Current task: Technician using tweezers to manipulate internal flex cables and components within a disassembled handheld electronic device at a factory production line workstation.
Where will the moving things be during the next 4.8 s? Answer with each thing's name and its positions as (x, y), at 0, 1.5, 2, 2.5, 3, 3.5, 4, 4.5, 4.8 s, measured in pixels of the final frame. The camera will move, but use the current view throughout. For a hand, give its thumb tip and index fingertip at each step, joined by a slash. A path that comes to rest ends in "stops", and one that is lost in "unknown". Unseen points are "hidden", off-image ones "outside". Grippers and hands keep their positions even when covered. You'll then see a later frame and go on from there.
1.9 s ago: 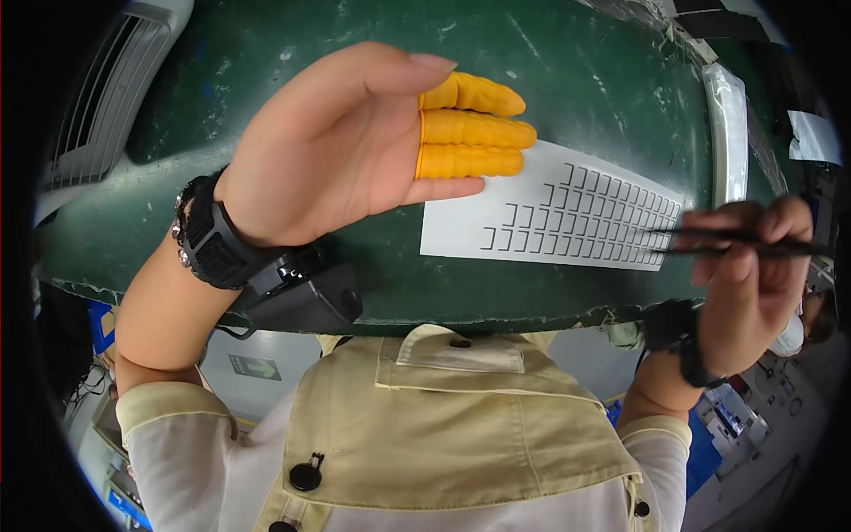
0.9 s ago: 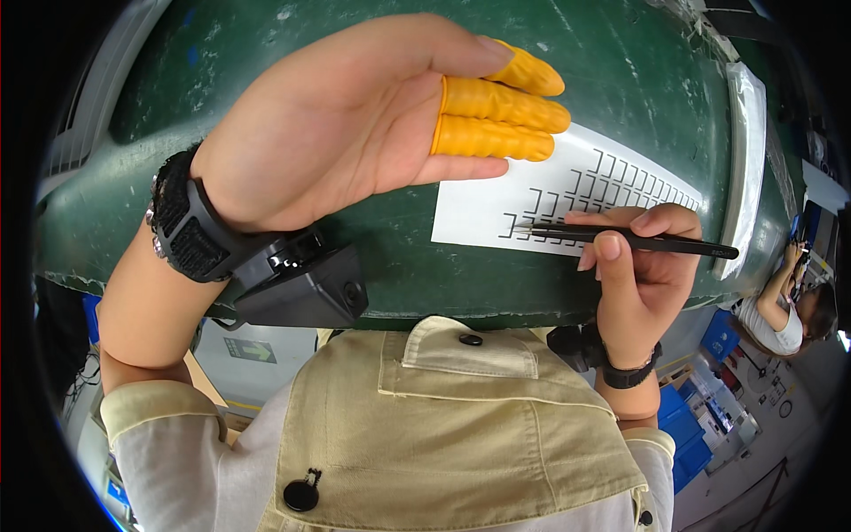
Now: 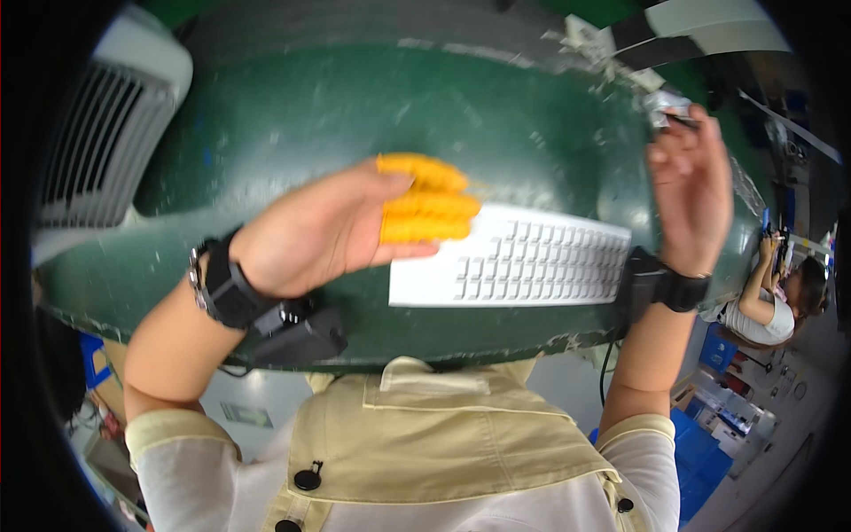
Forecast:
black tweezers: (681, 120) (701, 284) (691, 280) (692, 275) (693, 274) (691, 291) (767, 397) (442, 106) (519, 86)
full white sheet of adhesive strips: hidden (660, 185) (660, 182) (662, 181) (663, 181) (668, 198) (698, 299) (523, 187) (496, 158)
right hand: (711, 133)/(690, 112) (690, 277)/(683, 287) (679, 274)/(670, 283) (681, 269)/(671, 279) (680, 267)/(672, 277) (682, 287)/(675, 305) (761, 390)/(761, 364) (443, 143)/(480, 164) (503, 105)/(512, 85)

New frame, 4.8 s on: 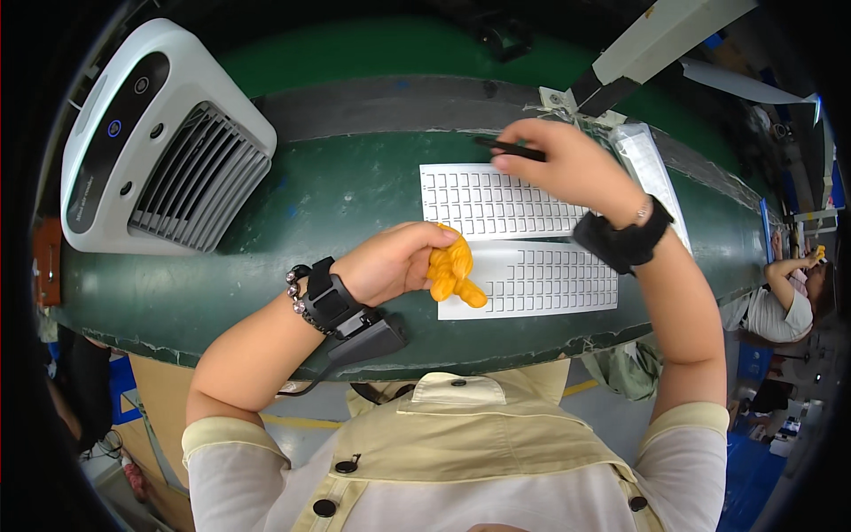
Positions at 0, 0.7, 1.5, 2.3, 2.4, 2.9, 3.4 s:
black tweezers: (513, 149) (627, 189) (630, 177) (581, 192) (578, 192) (565, 197) (582, 199)
full white sheet of adhesive strips: (505, 203) (559, 204) stops
black plastic device housing: (503, 32) (503, 32) (342, 33) (500, 195) (497, 197) (500, 220) (497, 221)
left hand: (446, 230)/(468, 262) (488, 61)/(511, 72) (322, 6)/(324, 24) (491, 254)/(473, 166) (490, 260)/(472, 167) (487, 306)/(478, 191) (484, 280)/(483, 184)
right hand: (504, 165)/(509, 149) (641, 159)/(627, 192) (648, 161)/(641, 169) (596, 187)/(582, 175) (596, 189)/(582, 174) (589, 192)/(572, 179) (590, 196)/(594, 185)

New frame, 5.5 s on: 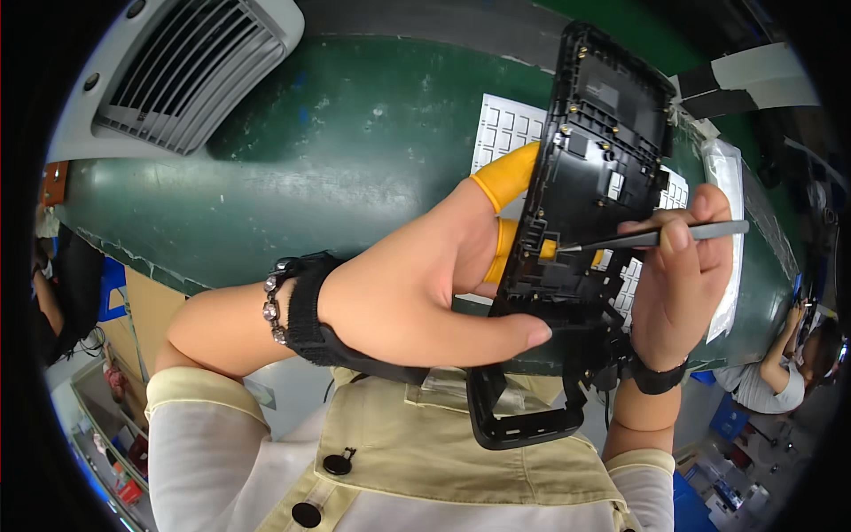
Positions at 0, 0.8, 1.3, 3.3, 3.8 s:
left hand: (543, 323)/(580, 149) (531, 339)/(572, 155) (526, 354)/(565, 159) (534, 343)/(562, 160) (534, 328)/(564, 163)
right hand: (674, 226)/(688, 194) (671, 234)/(688, 212) (669, 234)/(687, 214) (669, 234)/(688, 218) (662, 228)/(678, 211)

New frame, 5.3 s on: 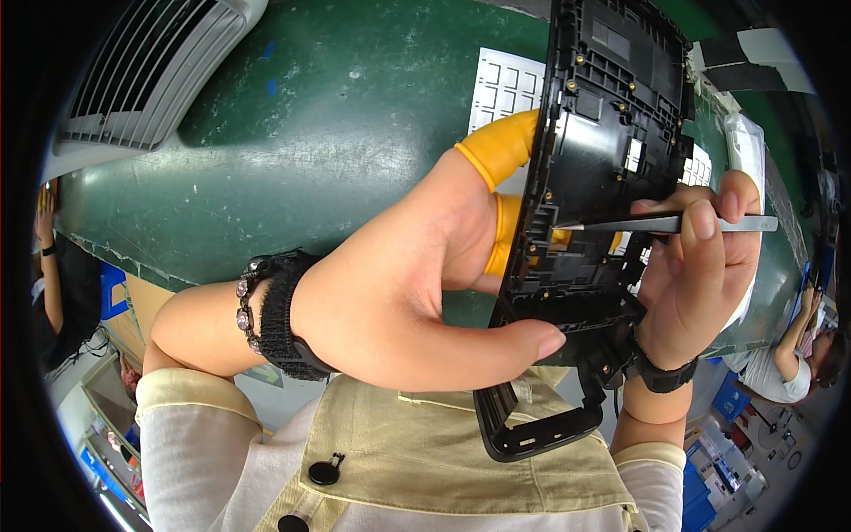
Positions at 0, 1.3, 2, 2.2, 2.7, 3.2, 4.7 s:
black tweezers: (669, 223) (759, 205) (745, 171) (744, 169) (731, 164) (657, 267) (645, 204)
black plastic device housing: (600, 206) (627, 202) hidden hidden hidden hidden hidden
black plastic device housing: hidden hidden hidden hidden hidden (516, 159) (549, 205)
left hand: (531, 324)/(583, 106) (518, 162)/(542, 107) unknown
right hand: (701, 207)/(715, 191) (794, 217)/(787, 191) (756, 168)/(755, 160) (751, 161)/(748, 153) (739, 157)/(738, 144) (646, 259)/(671, 247) (675, 177)/(685, 155)

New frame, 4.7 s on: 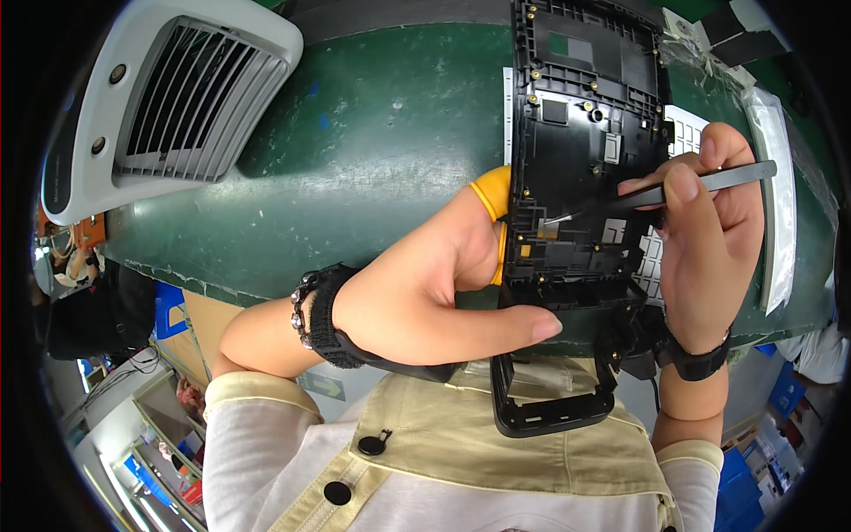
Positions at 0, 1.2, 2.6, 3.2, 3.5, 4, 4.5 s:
black tweezers: (661, 194) (648, 197) (746, 157) (748, 176) (748, 175) (753, 198) (735, 272)
black plastic device housing: (581, 206) (570, 216) outside outside outside stops
black plastic device housing: hidden hidden hidden hidden outside outside (536, 127)
left hand: (538, 332)/(568, 166) (554, 324)/(572, 169) outside unknown
right hand: (683, 164)/(692, 141) (667, 171)/(680, 146) (752, 151)/(748, 134) (752, 175)/(753, 152) (748, 173)/(750, 150) (775, 189)/(766, 163) (741, 268)/(751, 233)

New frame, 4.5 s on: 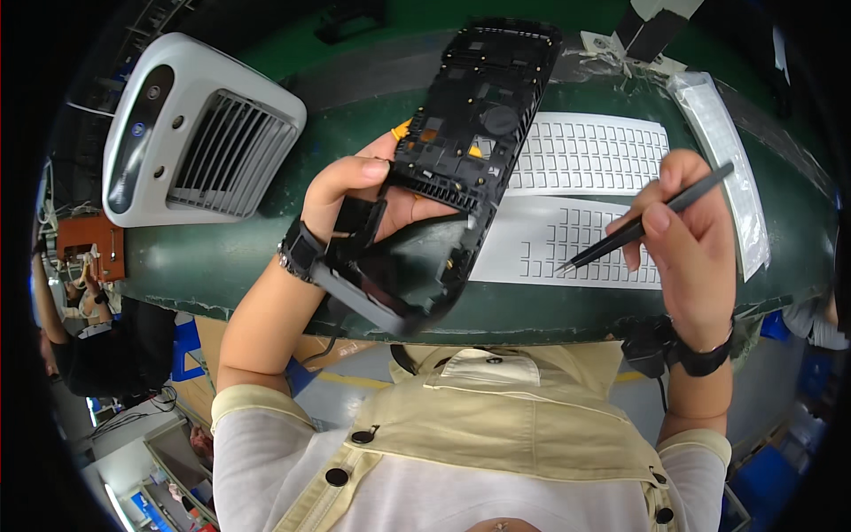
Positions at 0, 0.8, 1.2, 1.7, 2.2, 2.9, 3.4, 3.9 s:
black tweezers: (646, 219) (611, 229) (624, 212) (556, 200) stops
black plastic device housing: (459, 153) (479, 199) (482, 198) (496, 213) stops
left hand: (382, 171)/(459, 128) (446, 215)/(471, 168) (454, 244)/(465, 157) (472, 302)/(488, 177) (471, 301)/(488, 180) stops
right hand: (646, 211)/(656, 184) (611, 218)/(622, 205) (642, 187)/(643, 173) (563, 174)/(585, 164) (562, 178)/(585, 168) (563, 178)/(583, 169) (558, 177)/(580, 166) (556, 177)/(579, 170)

